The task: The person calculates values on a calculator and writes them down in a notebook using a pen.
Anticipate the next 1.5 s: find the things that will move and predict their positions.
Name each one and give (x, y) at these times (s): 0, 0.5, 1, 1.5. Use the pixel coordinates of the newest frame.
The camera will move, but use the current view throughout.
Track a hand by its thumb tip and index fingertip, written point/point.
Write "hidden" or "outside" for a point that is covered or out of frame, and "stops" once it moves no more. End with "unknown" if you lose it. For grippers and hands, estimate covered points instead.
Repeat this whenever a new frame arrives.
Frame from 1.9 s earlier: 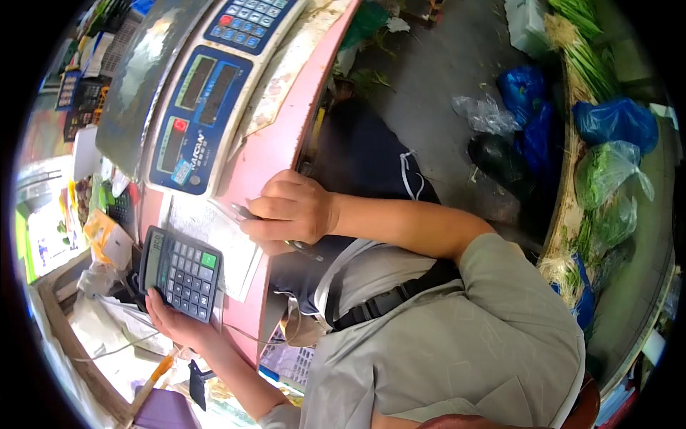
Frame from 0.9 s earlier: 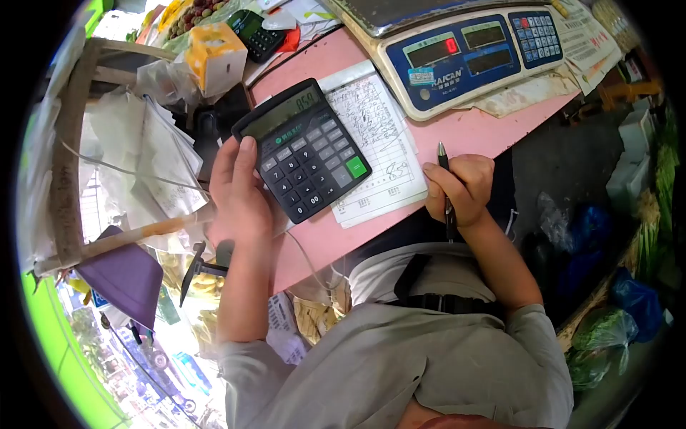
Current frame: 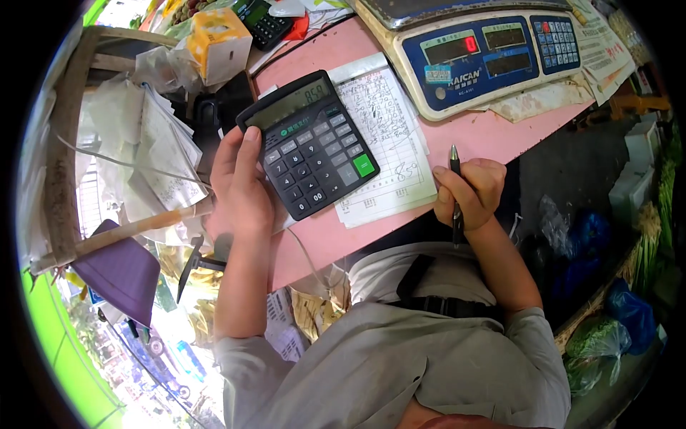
large black calculator with green key: (310, 145) (309, 144) (311, 143) (326, 156)
black pen with silver tip: (457, 195) (457, 195) (456, 196) (459, 175)
left hand: (250, 129)/(253, 122) (251, 134)/(255, 124) (257, 130)/(263, 119) (282, 134)/(270, 117)
right hand: (440, 181)/(436, 171) (439, 181)/(437, 170) (440, 180)/(438, 171) (433, 147)/(432, 122)

